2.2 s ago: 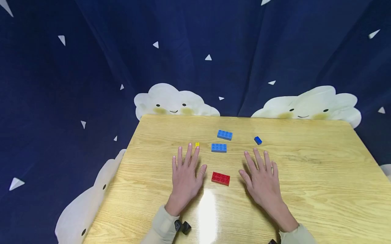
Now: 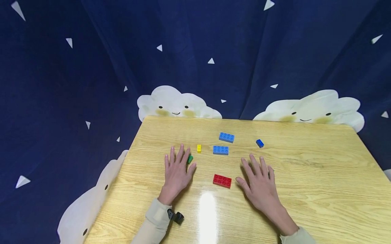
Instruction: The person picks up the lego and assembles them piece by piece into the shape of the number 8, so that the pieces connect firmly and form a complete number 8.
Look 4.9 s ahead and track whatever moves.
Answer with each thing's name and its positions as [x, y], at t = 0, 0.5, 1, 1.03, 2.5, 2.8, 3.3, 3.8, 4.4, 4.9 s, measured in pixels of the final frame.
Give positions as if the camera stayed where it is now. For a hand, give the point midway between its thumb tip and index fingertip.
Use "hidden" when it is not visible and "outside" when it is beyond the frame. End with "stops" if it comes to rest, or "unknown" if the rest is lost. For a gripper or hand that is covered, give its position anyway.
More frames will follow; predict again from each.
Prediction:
red lego brick: [222, 181] [222, 181] [222, 181] [222, 181] [221, 173] stops
small green lego brick: [190, 159] [190, 159] [190, 159] [190, 159] [197, 166] [199, 167] [205, 169] [209, 168] stops
left hand: [194, 156] [192, 160] [194, 161] [195, 161] [200, 167] [202, 168] [209, 170] [213, 169] [215, 168] [217, 169]
right hand: [241, 168] [230, 178] [227, 181] [227, 180] [227, 174] stops

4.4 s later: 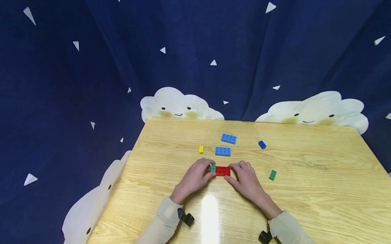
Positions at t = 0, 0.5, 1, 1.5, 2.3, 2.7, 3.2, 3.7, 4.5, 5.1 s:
right hand: [228, 172] [228, 172] [228, 172] [229, 172] [228, 172] [228, 172] [228, 171] [229, 172] [243, 172] [254, 169]

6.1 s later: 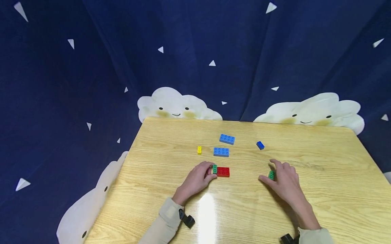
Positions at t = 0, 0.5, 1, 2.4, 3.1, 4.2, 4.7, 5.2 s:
small green lego brick: [271, 175] [271, 175] [271, 174] [261, 173] [249, 173] [234, 170] [231, 169] [229, 168]
right hand: [266, 168] [271, 173] [270, 175] [259, 175] [248, 175] [234, 171] [230, 170] [228, 170]

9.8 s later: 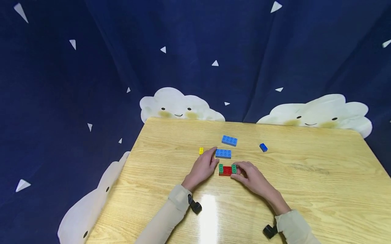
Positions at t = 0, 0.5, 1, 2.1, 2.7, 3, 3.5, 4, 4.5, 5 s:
light blue 2x4 lego brick: [224, 154] [224, 154] [223, 154] [224, 155] [224, 155] [225, 156] [227, 160] [229, 162] stops
left hand: [219, 153] [220, 152] [221, 152] [222, 155] [222, 155] [222, 156] [224, 159] [226, 162] stops

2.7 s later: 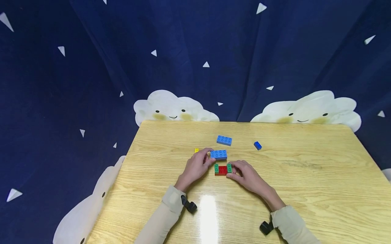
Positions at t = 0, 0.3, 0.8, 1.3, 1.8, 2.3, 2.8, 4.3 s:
light blue 2x4 lego brick: [219, 155] [220, 156] [221, 160] [223, 162] stops
left hand: [216, 155] [217, 156] [219, 159] [221, 161] stops
right hand: [228, 170] [228, 169] [229, 171] [231, 173] [230, 172] [229, 171] [230, 162] [231, 163]

